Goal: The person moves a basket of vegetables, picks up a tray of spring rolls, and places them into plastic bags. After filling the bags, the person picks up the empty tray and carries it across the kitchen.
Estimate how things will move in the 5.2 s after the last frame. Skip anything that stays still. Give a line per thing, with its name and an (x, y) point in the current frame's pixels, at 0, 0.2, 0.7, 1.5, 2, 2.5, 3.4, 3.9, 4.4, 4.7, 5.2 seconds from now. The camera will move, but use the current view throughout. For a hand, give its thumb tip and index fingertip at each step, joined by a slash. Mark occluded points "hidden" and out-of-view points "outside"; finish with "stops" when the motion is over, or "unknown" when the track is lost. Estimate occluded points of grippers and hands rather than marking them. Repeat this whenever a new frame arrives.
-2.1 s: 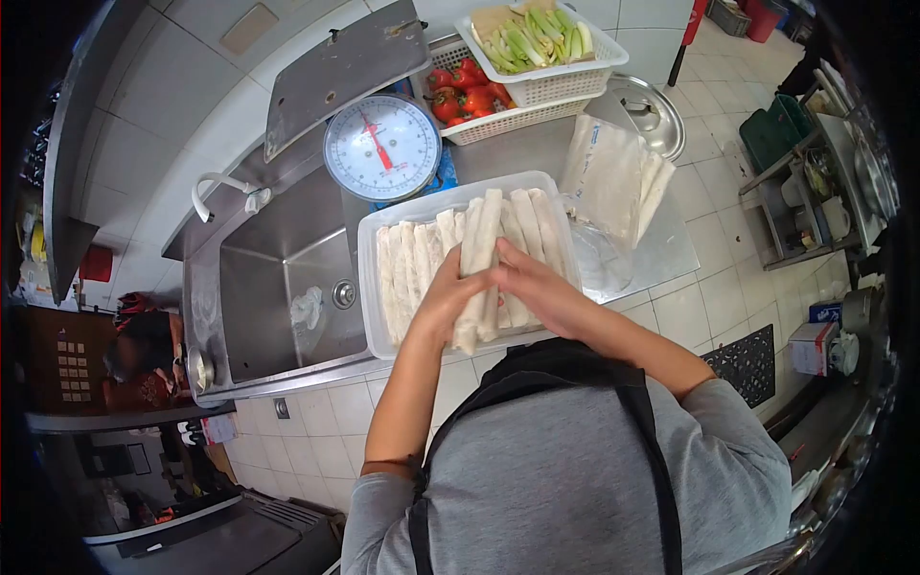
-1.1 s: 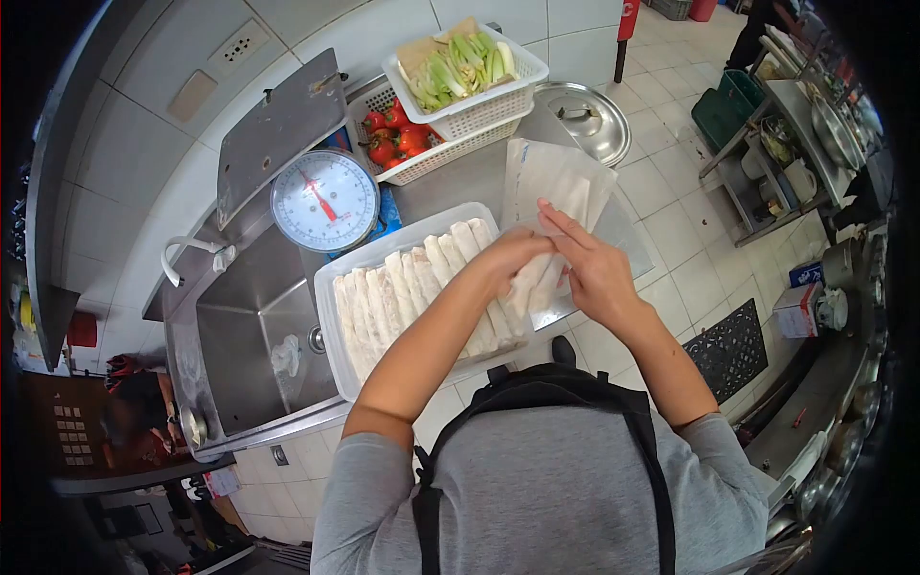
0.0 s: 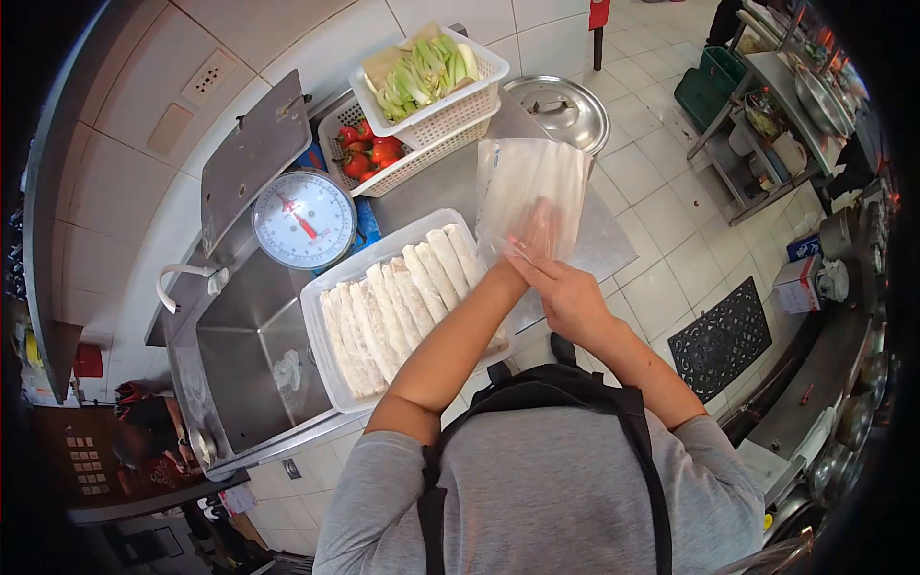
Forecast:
bunch of white spring rolls: hidden hidden (409, 308) (409, 308) (409, 308) (387, 313) (375, 286) (371, 278) (361, 318) (365, 321) (392, 321)
left hand: (555, 242)/(560, 216) (538, 270)/(545, 245) (333, 360)/(313, 338) (322, 361)/(302, 339) (326, 354)/(304, 333) (326, 355)/(304, 334) (405, 310)/(351, 283) (370, 302)/(336, 285) (359, 307)/(355, 299) (362, 307)/(363, 294) (374, 311)/(408, 291)
right hand: (555, 294)/(518, 260) (553, 295)/(515, 264) (430, 306)/(403, 290) (376, 277)/(379, 262) (361, 282)/(360, 261) (341, 288)/(345, 270) (382, 303)/(383, 286) (376, 275)/(369, 269) (397, 310)/(388, 277) (383, 299)/(381, 273) (542, 285)/(519, 261)

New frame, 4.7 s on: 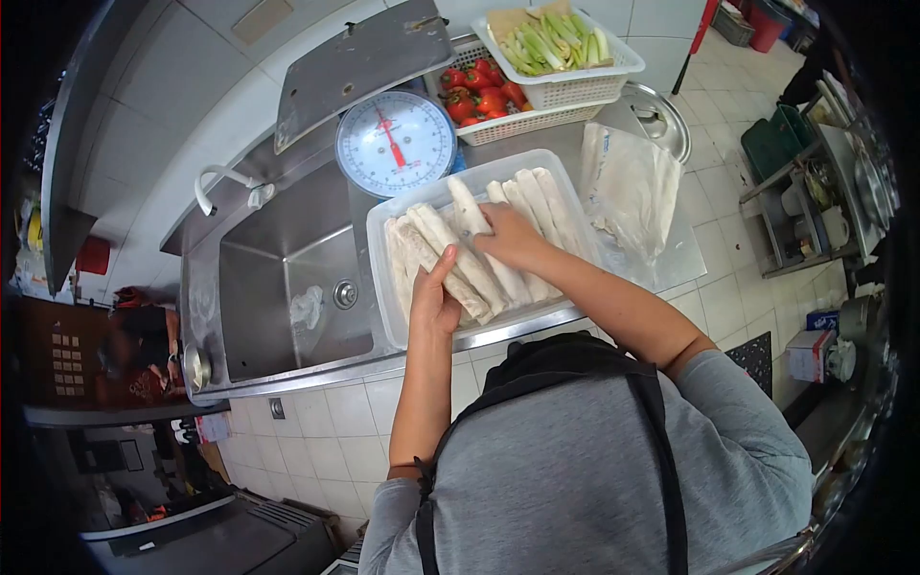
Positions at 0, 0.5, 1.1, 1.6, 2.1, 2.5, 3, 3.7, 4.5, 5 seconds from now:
clear plastic bag of spring rolls: (630, 191) (630, 191) (635, 183) (640, 178) (641, 167) (634, 168) (659, 117) (618, 181) (633, 171) (636, 185)
bunch of white spring rolls: (448, 263) (493, 268) (621, 255) (644, 216) (642, 188) hidden hidden hidden hidden hidden
single white spring roll: (486, 240) (515, 255) hidden hidden hidden hidden hidden hidden hidden hidden
left hand: (454, 247)/(448, 236) (487, 249)/(514, 241) (657, 231)/(646, 225) (639, 190)/(647, 193) (623, 195)/(610, 168) (577, 183)/(582, 157) (606, 30)/(628, 31) (556, 101)/(566, 92) (607, 150)/(613, 142) (551, 158)/(552, 147)
right hand: (472, 246)/(473, 219) (646, 270)/(634, 240) (691, 221)/(667, 185) (681, 220)/(658, 171) (664, 229)/(655, 183) (657, 187)/(651, 176) (751, 92)/(732, 78) (674, 204)/(672, 139) (647, 173)/(652, 139) (609, 206)/(621, 160)

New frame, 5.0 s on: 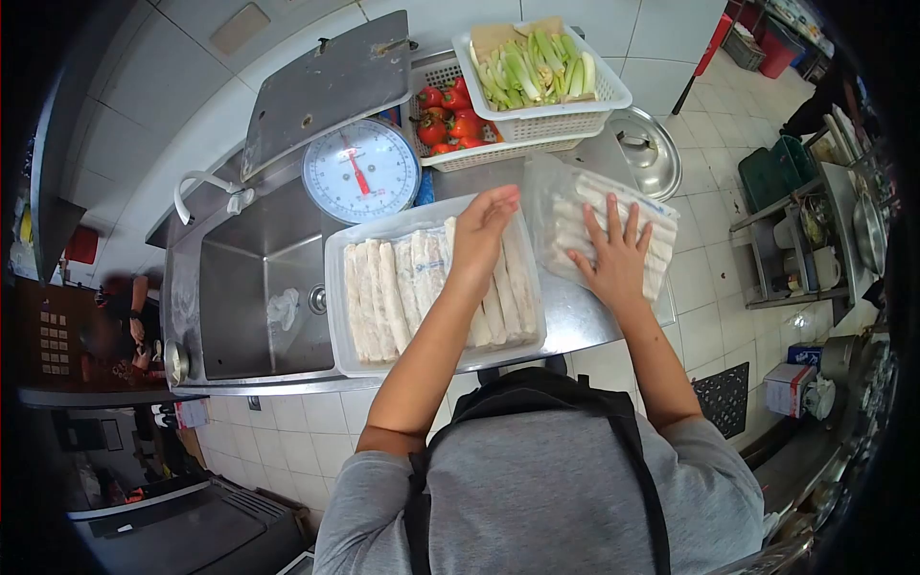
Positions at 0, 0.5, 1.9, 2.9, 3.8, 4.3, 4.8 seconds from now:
clear plastic bag of spring rolls: (607, 230) (600, 227) (587, 261) stops
clear plastic bag with blue print: (425, 266) (425, 266) (425, 266) (438, 297) (402, 296) (444, 238) (420, 306)
bunch of white spring rolls: (486, 287) (486, 287) (476, 289) (376, 312) (379, 304) stops
left hand: (509, 206)/(514, 191) (355, 292)/(358, 279) (505, 255)/(501, 238) (397, 285)/(378, 261) (389, 240)/(388, 214) (382, 280)/(377, 258) (416, 295)/(400, 267)
right hand: (574, 251)/(591, 205) (576, 231)/(593, 186) (521, 270)/(526, 221) (457, 271)/(448, 237) (394, 185)/(390, 197) (463, 93)/(452, 98) (395, 281)/(404, 264)

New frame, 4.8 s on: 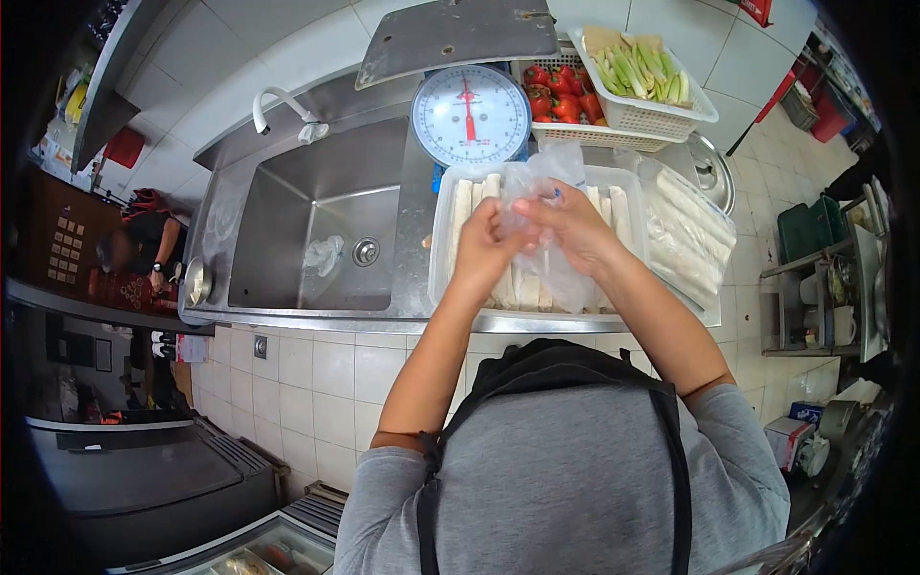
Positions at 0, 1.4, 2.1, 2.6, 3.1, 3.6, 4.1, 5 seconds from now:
clear plastic bag with blue print: (549, 230) (695, 169) (601, 208) (582, 214) (559, 217) (594, 206) (544, 203) (542, 246)
bunch of white spring rolls: (480, 216) (480, 216) (501, 241) (537, 257) (522, 253) (565, 230) (551, 208) (590, 237)
left hand: (532, 228)/(521, 199) (508, 233)/(483, 195) (511, 248)/(492, 206) (532, 242)/(545, 250) (512, 215)/(528, 195) (535, 210)/(549, 198) (523, 188)/(534, 181) (579, 267)/(575, 223)
right hand: (523, 205)/(530, 195) (753, 151)/(729, 105) (649, 218)/(632, 187) (618, 199)/(586, 160) (551, 315)/(500, 287) (562, 291)/(541, 264) (569, 296)/(549, 268) (596, 147)/(588, 154)

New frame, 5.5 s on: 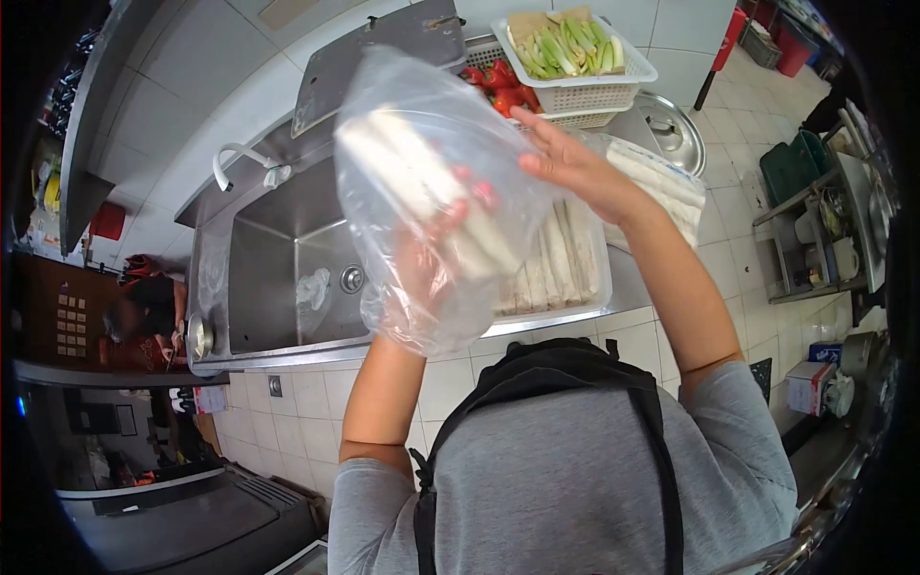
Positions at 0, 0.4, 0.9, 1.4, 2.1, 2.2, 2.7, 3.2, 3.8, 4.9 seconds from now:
clear plastic bag with blue print: (434, 194) (499, 209) (569, 196) (618, 177) (647, 166) (640, 167) (631, 166) (623, 166) (600, 162) (622, 183)
bunch of white spring rolls: (431, 194) (497, 204) (582, 213) (635, 225) (674, 211) (669, 212) (663, 216) (657, 221) hidden hidden
small bunch of white spring rolls: hidden hidden hidden hidden (558, 233) (558, 233) (558, 234) (548, 242) (550, 261) (651, 198)
left hand: (469, 208)/(441, 159) (509, 205)/(516, 190) (586, 241)/(591, 213) (645, 219)/(654, 202) (581, 258)/(544, 226) (589, 263)/(550, 219) (584, 270)/(559, 219) (558, 260)/(540, 215) (566, 294)/(560, 229) (631, 217)/(636, 172)
right hand: (522, 153)/(508, 120) (584, 170)/(552, 166) (670, 164)/(619, 154) (665, 193)/(637, 176) (700, 174)/(678, 151) (695, 176)/(673, 155) unknown

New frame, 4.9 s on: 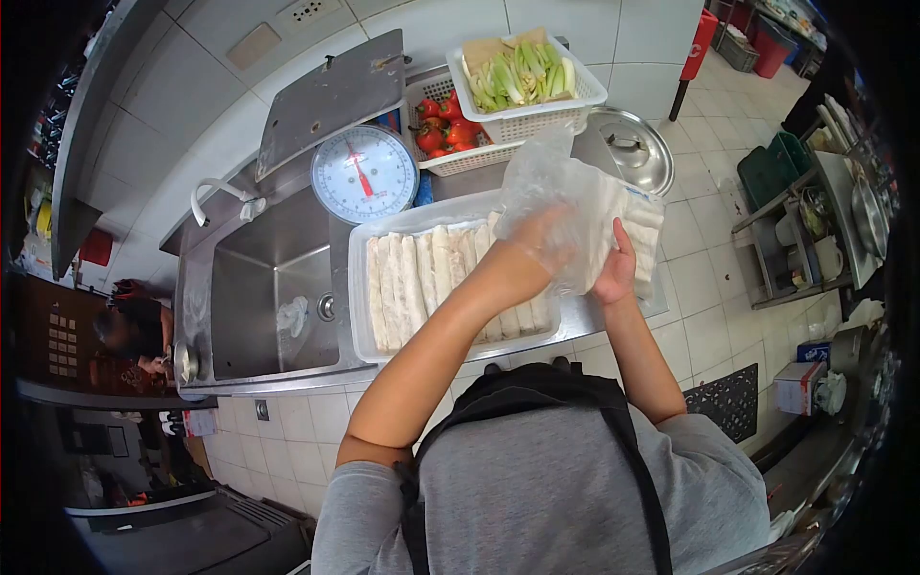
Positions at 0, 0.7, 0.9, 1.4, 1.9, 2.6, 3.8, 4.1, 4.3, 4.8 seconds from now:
clear plastic bag with blue print: (563, 213) (581, 233) (618, 272) (616, 269) (619, 231) (610, 233) (586, 252) (574, 252) (558, 256) (543, 250)
white plastic tray of spring rolls: (454, 280) (454, 280) (454, 280) (454, 280) (454, 280) (454, 280) (454, 280) (454, 280) (450, 282) (415, 288)
left hand: (565, 251)/(571, 204) (534, 242)/(547, 177) (558, 273)/(572, 221) (558, 264)/(569, 223) (575, 217)/(574, 166) (557, 204)/(580, 161) (468, 242)/(480, 210) (364, 299)/(359, 270) (359, 301)/(353, 270) (348, 299)/(342, 269)
right hand: (620, 219)/(585, 206) (628, 243)/(596, 225) (657, 297)/(631, 275) (642, 286)/(625, 273) (645, 250)/(627, 238) (668, 209)/(671, 202) (617, 233)/(588, 209) (604, 236)/(568, 197) (594, 252)/(554, 205) (551, 259)/(524, 228)

